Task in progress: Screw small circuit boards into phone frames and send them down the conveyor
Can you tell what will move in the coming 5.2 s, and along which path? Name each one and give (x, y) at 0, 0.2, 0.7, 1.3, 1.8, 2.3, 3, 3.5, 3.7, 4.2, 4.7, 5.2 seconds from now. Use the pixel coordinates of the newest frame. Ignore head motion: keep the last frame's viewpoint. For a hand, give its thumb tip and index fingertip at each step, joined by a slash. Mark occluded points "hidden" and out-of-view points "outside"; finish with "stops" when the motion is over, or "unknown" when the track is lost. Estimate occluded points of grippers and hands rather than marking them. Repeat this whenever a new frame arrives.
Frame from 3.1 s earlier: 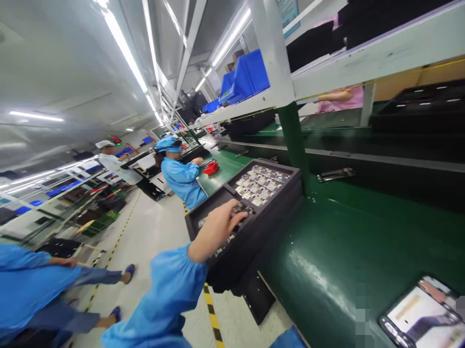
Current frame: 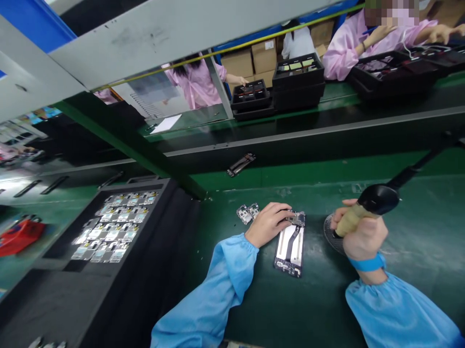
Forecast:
electric screwdriver with taped grip: (361, 211) (360, 211) (360, 210) (366, 212) (365, 220) (356, 217) (375, 211) (395, 222) (348, 221) (331, 227) (380, 208) (374, 208)
small circuit board: (295, 218) (296, 218) (294, 219) (315, 244) stops
left hand: (291, 222)/(294, 216) (291, 224)/(295, 219) (292, 224)/(296, 220) (311, 252)/(312, 247) (312, 252)/(314, 246) (313, 253)/(314, 246) (305, 253)/(307, 246) (301, 251)/(304, 247) stops
right hand: (371, 219)/(346, 205) (372, 219)/(346, 204) (370, 219)/(346, 203) (374, 219)/(348, 206) (377, 231)/(343, 209) (363, 228)/(336, 209) (387, 222)/(351, 206) (412, 236)/(357, 209) (370, 236)/(328, 212) (336, 239)/(314, 219) (398, 218)/(356, 202) (390, 221)/(351, 205)

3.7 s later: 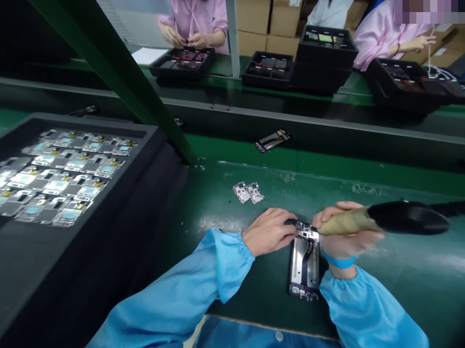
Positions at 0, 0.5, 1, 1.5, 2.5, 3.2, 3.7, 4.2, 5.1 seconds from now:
electric screwdriver with taped grip: (368, 219) (346, 221) (395, 211) (390, 211) (357, 229) (353, 232) (406, 221) (383, 208) (363, 205)
phone frame with black ribbon cable: (304, 262) (304, 262) (304, 262) (304, 262) (304, 262) (304, 262) (307, 259) (318, 183) (456, 160)
phone frame with black ribbon cable: (272, 141) (272, 141) (272, 141) (272, 141) (272, 141) (272, 141) (272, 141) (272, 141) (319, 145)
small circuit board: (307, 231) (307, 231) (307, 231) (307, 231) (307, 231) (307, 231) (305, 231) (327, 173) outside
left hand: (295, 236)/(297, 233) (295, 238)/(297, 234) (293, 235)/(295, 234) (292, 236)/(295, 234) (296, 237)/(297, 234) (295, 237)/(297, 235) (313, 282)/(307, 267) (295, 206)/(300, 198) (303, 157)/(306, 152)
right hand: (395, 238)/(344, 207) (355, 235)/(324, 210) (417, 225)/(366, 202) (409, 226)/(361, 203) (371, 241)/(329, 216) (363, 248)/(324, 219) (430, 238)/(371, 207) (402, 219)/(362, 201) (373, 212)/(346, 198)

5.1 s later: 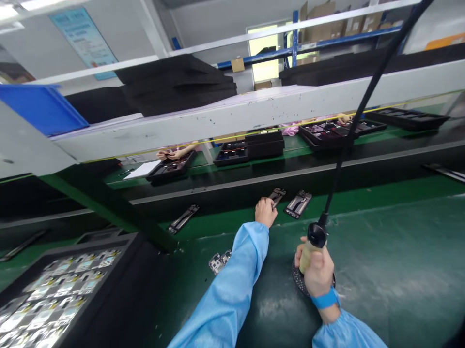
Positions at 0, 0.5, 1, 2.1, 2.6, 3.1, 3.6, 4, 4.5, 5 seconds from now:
phone frame with black ribbon cable: (273, 200) (265, 251) (276, 323) stops
small circuit board: (227, 257) (227, 257) (230, 267) (271, 246) (270, 247) (271, 249) (271, 248) (274, 261) (282, 284) (282, 284)
left hand: (272, 210)/(273, 205) (277, 273)/(274, 263) (230, 271)/(233, 264) (265, 251)/(268, 243) (266, 250)/(269, 243) (267, 253)/(271, 247) (268, 254)/(271, 248) (272, 266)/(274, 260) (282, 292)/(287, 282) (283, 291)/(290, 283)

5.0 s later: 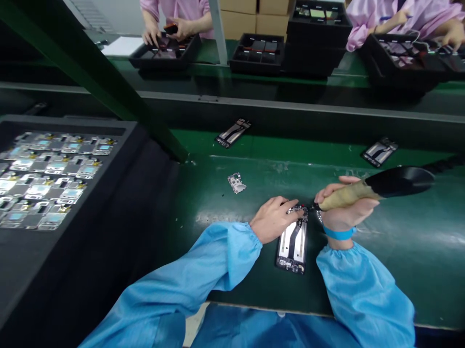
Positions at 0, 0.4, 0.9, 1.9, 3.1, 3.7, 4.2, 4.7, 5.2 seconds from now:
electric screwdriver with taped grip: (365, 189) (356, 188) (350, 189) (401, 201) (382, 188) (370, 189) (335, 207) (326, 210) (390, 191)
left hand: (294, 218)/(302, 214) (298, 219)/(304, 214) (298, 219)/(302, 212) (284, 200)/(296, 198) (281, 202)/(295, 198) (280, 202)/(295, 199) (282, 205)/(297, 198) (281, 206)/(296, 198) (307, 277)/(299, 254)
right hand: (378, 198)/(340, 181) (366, 198)/(334, 182) (364, 200)/(332, 183) (419, 218)/(357, 186) (408, 200)/(356, 182) (384, 202)/(347, 183) (346, 221)/(313, 196) (336, 225)/(308, 200) (405, 205)/(360, 185)

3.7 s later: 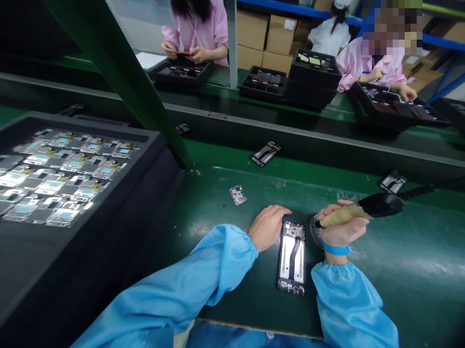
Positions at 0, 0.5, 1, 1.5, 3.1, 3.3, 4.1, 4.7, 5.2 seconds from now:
electric screwdriver with taped grip: (359, 210) (329, 224) (321, 227) (375, 213) (347, 208) stops
phone frame with black ribbon cable: (292, 256) (292, 256) (292, 256) (295, 257) (362, 175) stops
phone frame with black ribbon cable: (266, 154) (266, 154) (266, 154) (266, 154) (290, 171) (288, 207) (291, 260) stops
small circuit board: (294, 230) (294, 230) (294, 230) (293, 231) (365, 166) stops
small circuit board: (238, 195) (238, 195) (238, 195) (238, 195) (238, 195) (238, 195) (260, 195) (286, 201) (284, 203)
left hand: (278, 218)/(291, 215) (279, 221)/(293, 215) (278, 221)/(293, 215) (301, 296)/(293, 272) (284, 185)/(284, 180) (285, 228)/(282, 217) (252, 197)/(259, 193) (278, 202)/(284, 198) (279, 205)/(284, 201)
right hand: (371, 222)/(339, 203) (340, 238)/(310, 213) (331, 240)/(305, 216) (387, 226)/(350, 206) (340, 206)/(332, 203) (351, 207)/(335, 203) (360, 216)/(334, 201) stops

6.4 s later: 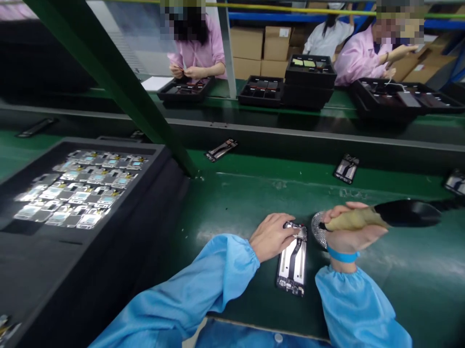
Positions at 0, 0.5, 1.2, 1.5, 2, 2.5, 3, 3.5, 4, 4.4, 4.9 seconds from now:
electric screwdriver with taped grip: (374, 217) (344, 209) (354, 206) (353, 205) (324, 207) (322, 207) (356, 205) (353, 205) (352, 205) (358, 217) (320, 220)
small circuit board: (297, 231) (297, 231) (297, 231) (297, 231) (297, 231) (297, 231) (295, 232) (303, 244) (299, 237) (294, 231) (294, 231)
left hand: (295, 237)/(299, 231) (296, 237)/(299, 231) (294, 237)/(299, 231) (286, 234)/(287, 229) (288, 234)/(290, 229) (287, 233)/(289, 229) (291, 237)/(292, 226) (299, 255)/(301, 226) (296, 247)/(298, 219) (287, 224)/(292, 214) (279, 220)/(289, 211)
right hand: (384, 227)/(345, 205) (353, 219)/(327, 202) (366, 216)/(338, 201) (363, 215)/(337, 201) (332, 217)/(309, 202) (335, 219)/(311, 202) (368, 216)/(339, 201) (363, 216)/(335, 202) (362, 215)/(334, 202) (377, 235)/(332, 207) (329, 233)/(304, 211)

